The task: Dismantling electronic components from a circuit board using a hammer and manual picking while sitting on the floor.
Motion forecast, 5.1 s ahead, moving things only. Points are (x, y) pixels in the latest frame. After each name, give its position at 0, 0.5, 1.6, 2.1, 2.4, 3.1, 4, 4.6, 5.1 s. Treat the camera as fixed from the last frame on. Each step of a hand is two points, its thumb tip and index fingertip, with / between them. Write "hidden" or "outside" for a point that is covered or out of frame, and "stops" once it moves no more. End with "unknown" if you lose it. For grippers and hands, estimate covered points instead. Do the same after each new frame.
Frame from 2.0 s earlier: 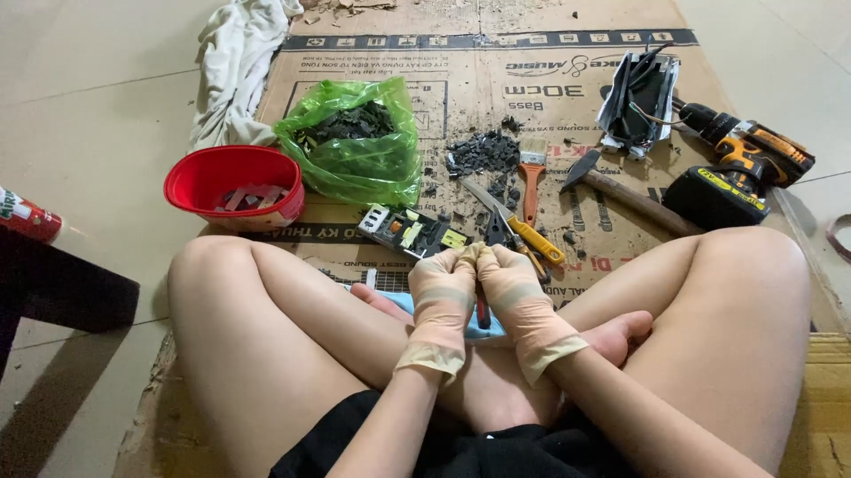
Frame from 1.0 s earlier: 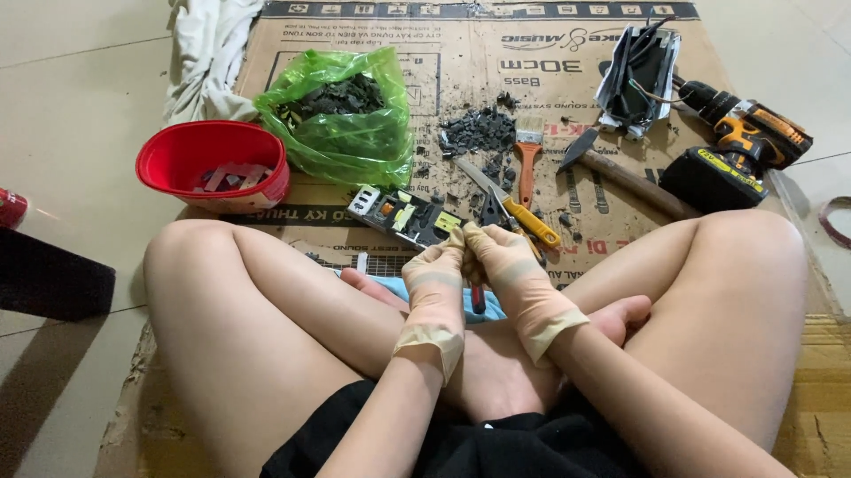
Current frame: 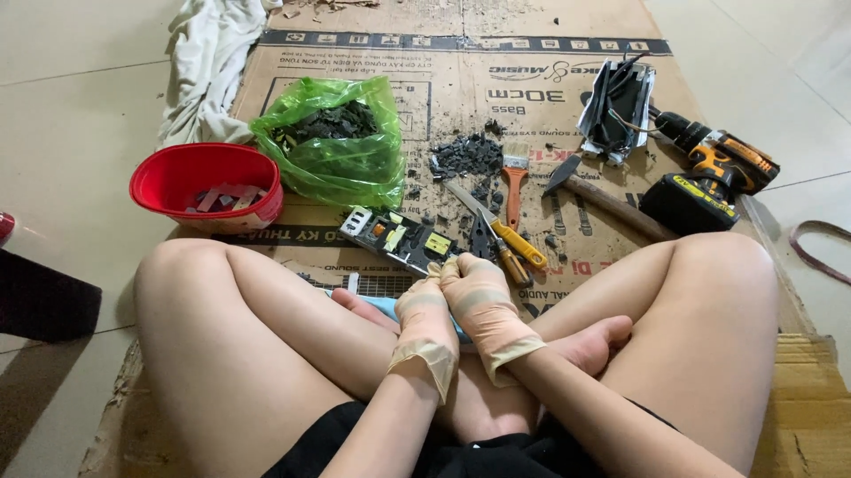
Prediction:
red and black pliers: (479, 240) (479, 240) (479, 240) (479, 240) (479, 240) (479, 240) (479, 240) (486, 242) (530, 223)
yellow-handled knife: (499, 226) (499, 226) (499, 226) (499, 226) (499, 226) (499, 226) (499, 226) (490, 218) (529, 196)
small brown-handled tool: (511, 260) (511, 260) (511, 260) (511, 260) (511, 260) (511, 260) (511, 260) (531, 237) (548, 218)
small copper coil component: (441, 268) (431, 260) (458, 264) (468, 255) (471, 257) (478, 257) hidden hidden hidden
left hand: (437, 274)/(450, 276) (432, 256)/(443, 274) (451, 261)/(463, 273) (461, 254)/(466, 258) (475, 257)/(469, 249) (485, 266)/(473, 250) (423, 254)/(425, 249) (431, 254)/(428, 249) (418, 235)/(419, 231)
right hand: (449, 262)/(450, 278) (453, 261)/(446, 277) (451, 269)/(460, 248) (453, 266)/(464, 238) (471, 265)/(470, 242) (482, 252)/(476, 244) (525, 237)/(522, 237) (477, 264)/(525, 251) (538, 245)/(571, 233)

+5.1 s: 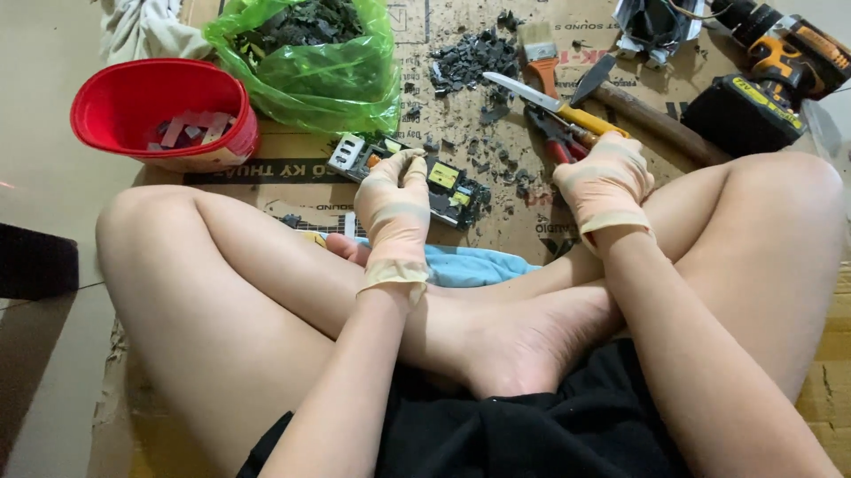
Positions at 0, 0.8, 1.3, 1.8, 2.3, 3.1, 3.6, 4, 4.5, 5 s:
wooden-handled hammer: (642, 114) (642, 114) (633, 94) (642, 64) (571, 93) (568, 193) (776, 110) (834, 97) (620, 106) (516, 126)
circuit board with yellow transformers: (406, 175) (406, 175) (406, 175) (406, 175) (406, 175) (411, 186) (423, 174) (417, 154) (400, 147) (410, 138)
left hand: (421, 161)/(421, 156) (435, 175)/(430, 163) (436, 176)/(428, 151) (438, 175)/(422, 160) (405, 183)/(393, 176) (474, 192)/(475, 180) (500, 209)/(505, 200) (505, 131)/(503, 123) (423, 119)/(418, 114) (424, 120)/(425, 116)
right hand: (563, 169)/(603, 153) (606, 121)/(602, 122) (646, 123)/(663, 115) (643, 92)/(660, 81) outside (547, 169)/(543, 160) (617, 171)/(620, 177) (631, 165)/(624, 165) (551, 135)/(551, 138) (524, 158)/(524, 168)

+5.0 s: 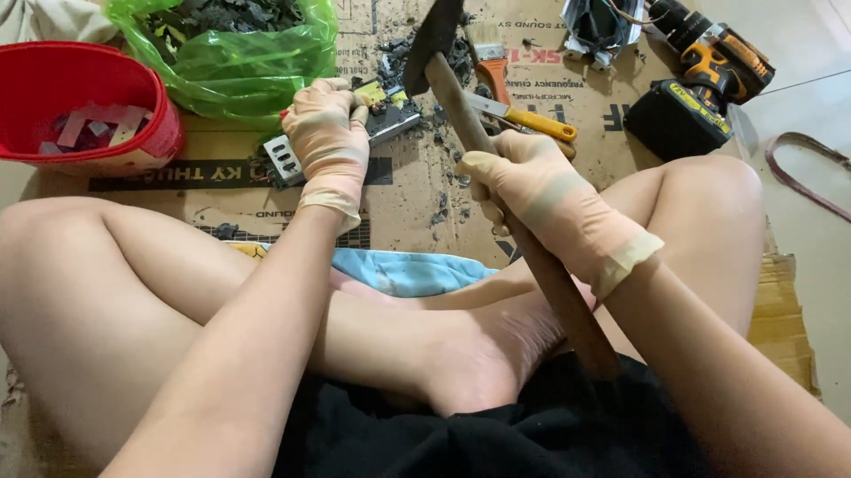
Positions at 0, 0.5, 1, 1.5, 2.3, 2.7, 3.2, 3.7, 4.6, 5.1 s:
wooden-handled hammer: (503, 186) (524, 195) (515, 207) (524, 204) (492, 181) (469, 183) (518, 212) (507, 204) (478, 184) (422, 136)
left hand: (356, 112)/(357, 107) (366, 110)/(365, 102) (375, 127)/(361, 116) (369, 107)/(356, 97) (318, 143)/(297, 128) (349, 108)/(343, 97) (379, 113)/(378, 108) (385, 122)/(374, 110) (378, 141)/(335, 91) (356, 138)/(301, 108)
right hand: (467, 165)/(468, 175) (488, 168)/(485, 177) (482, 180)/(481, 193) (489, 179)/(487, 192) (451, 158)/(462, 175) (428, 159)/(431, 177) (481, 183)/(482, 191) (471, 177)/(473, 189) (436, 153)/(445, 186) (387, 105)/(402, 126)

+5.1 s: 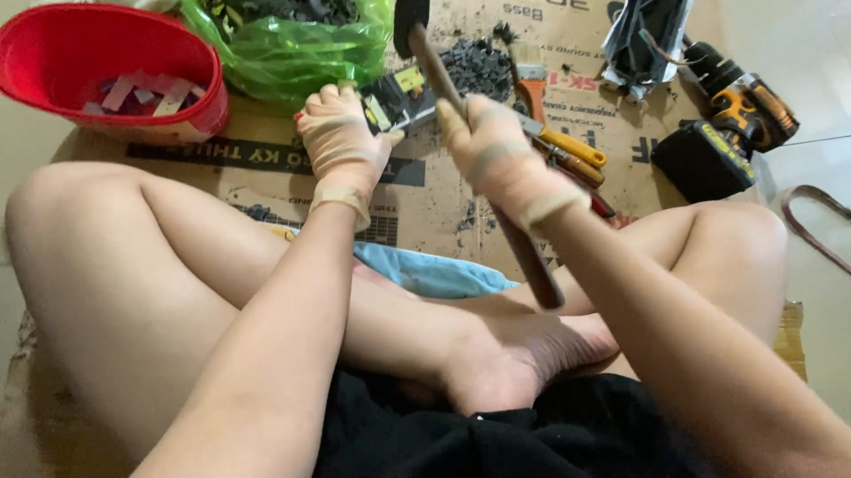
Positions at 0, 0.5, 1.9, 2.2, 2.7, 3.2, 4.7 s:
wooden-handled hammer: (472, 139) (475, 111) (478, 126) (511, 108) (522, 125) (504, 151) (556, 187)
circuit board with yellow transformers: (375, 112) (374, 94) (370, 89) (375, 94) (375, 89) (375, 93) (382, 93)
left hand: (396, 132)/(347, 95) (391, 115)/(332, 92) (386, 118)/(340, 96) (391, 118)/(334, 88) (390, 114)/(331, 89) (384, 126)/(343, 98) (405, 120)/(361, 90)
right hand: (444, 104)/(453, 127) (445, 73)/(457, 96) (447, 111)/(450, 126) (477, 40)/(479, 70) (489, 80)/(490, 107) (465, 104)/(477, 134) (512, 141)/(515, 174)

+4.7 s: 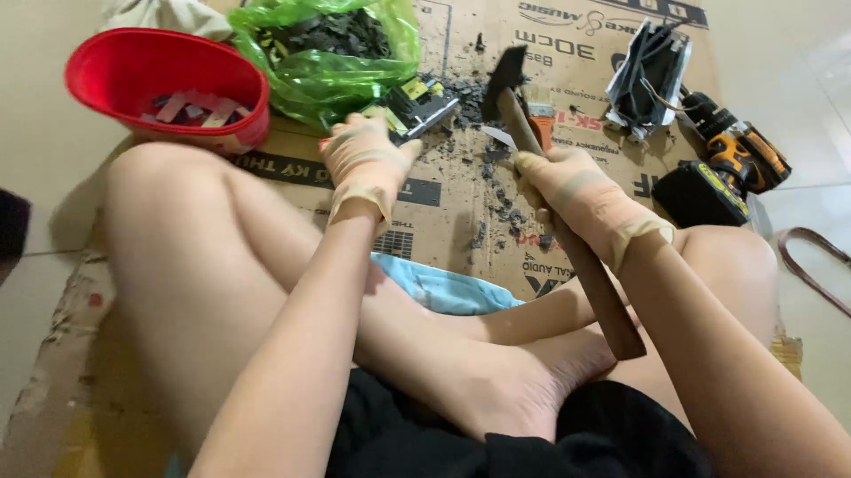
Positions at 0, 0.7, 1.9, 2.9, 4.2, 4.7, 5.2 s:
wooden-handled hammer: (558, 199) (495, 232) (614, 264) (631, 273) stops
small copper coil component: hidden hidden hidden (489, 217) (489, 233) (547, 222) (532, 220)
left hand: (422, 141)/(383, 114) (115, 344)/(110, 332) (367, 137)/(363, 131) (472, 220)/(481, 202) (481, 232)/(486, 234) (486, 199)/(488, 155) (513, 237)/(506, 216)
right hand: (518, 157)/(520, 187) (457, 191)/(462, 217) (608, 196)/(616, 217) (498, 236)/(477, 238) (491, 234)/(482, 269) (566, 230)/(526, 229) (531, 242)/(515, 205)

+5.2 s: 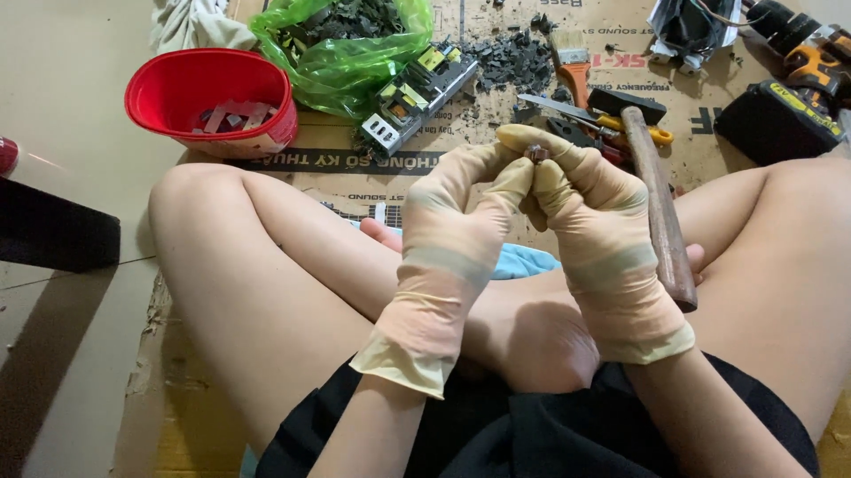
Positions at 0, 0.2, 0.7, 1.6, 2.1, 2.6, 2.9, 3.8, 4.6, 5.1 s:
small copper coil component: (536, 151) (529, 151) (522, 159) (532, 170) (530, 172) (542, 181) (546, 175) (553, 172) (540, 183) (534, 190)
left hand: (520, 172)/(514, 154) (517, 171)/(515, 163) (509, 166)/(515, 162) (525, 175)/(534, 173) (518, 178)/(520, 188) (540, 177)/(543, 195) (536, 176)/(548, 187) (558, 188)/(560, 171) (537, 197)/(537, 171) (529, 201)/(516, 208)
right hand: (532, 172)/(515, 139) (532, 171)/(512, 150) (529, 177)/(519, 148) (532, 177)/(529, 154) (537, 182)/(535, 171) (549, 175)/(555, 178) (549, 171)/(556, 171) (569, 178)/(561, 168) (554, 181)/(544, 193) (536, 212)/(544, 196)

